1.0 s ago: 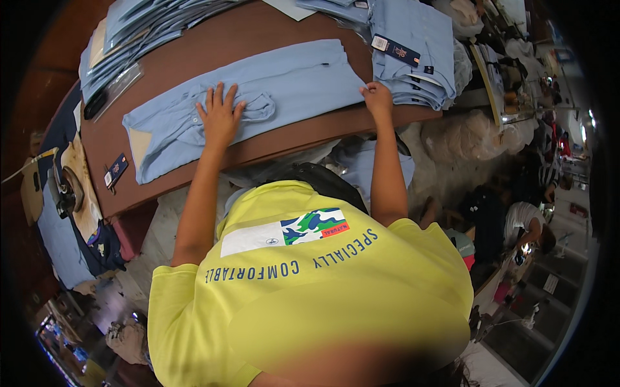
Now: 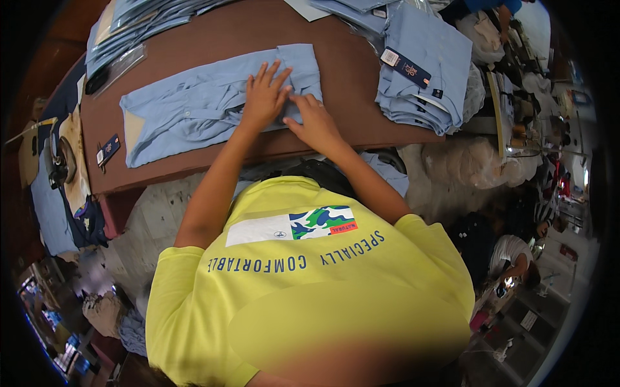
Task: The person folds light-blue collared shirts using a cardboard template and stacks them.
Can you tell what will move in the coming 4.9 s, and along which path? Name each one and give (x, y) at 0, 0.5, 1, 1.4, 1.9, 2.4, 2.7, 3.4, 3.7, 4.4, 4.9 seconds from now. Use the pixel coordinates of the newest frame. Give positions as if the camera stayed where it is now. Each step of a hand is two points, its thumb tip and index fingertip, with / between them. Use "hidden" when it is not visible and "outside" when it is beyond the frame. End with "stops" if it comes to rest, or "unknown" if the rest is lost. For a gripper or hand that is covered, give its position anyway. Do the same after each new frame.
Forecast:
light-blue collared shirt: (223, 103) (224, 101) (222, 102) (222, 103) (215, 105) (197, 109) (162, 114) (157, 121) (165, 117) stops
left hand: (290, 90)/(290, 69) (301, 83)/(304, 65) (294, 84)/(297, 64) (295, 84)/(297, 65) (338, 114)/(317, 102) (271, 92)/(276, 95) (132, 138)/(144, 124) (136, 149)/(126, 141) (193, 137)/(188, 111) (203, 149)/(198, 119) unknown
right hand: (290, 121)/(294, 100) (323, 81)/(323, 77) (321, 88)/(321, 85) (323, 93)/(324, 92) (326, 64)/(300, 61) (299, 39)/(291, 37) (145, 67)/(152, 62) (168, 65)/(166, 61) (218, 87)/(216, 78) (214, 86)/(213, 81) (214, 87)/(215, 83)

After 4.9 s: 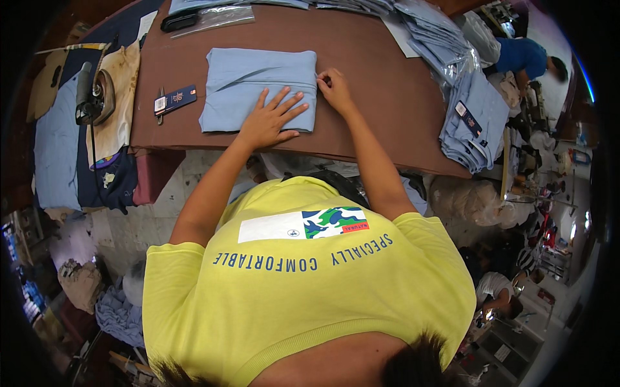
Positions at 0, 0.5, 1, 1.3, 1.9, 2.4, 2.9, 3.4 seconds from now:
right hand: (318, 81)/(320, 78) (321, 98)/(325, 97) (322, 92)/(326, 94) (320, 94)/(325, 94) (321, 94)/(324, 93) (318, 106)/(323, 105) (313, 104)/(317, 98) (291, 102)/(294, 82)

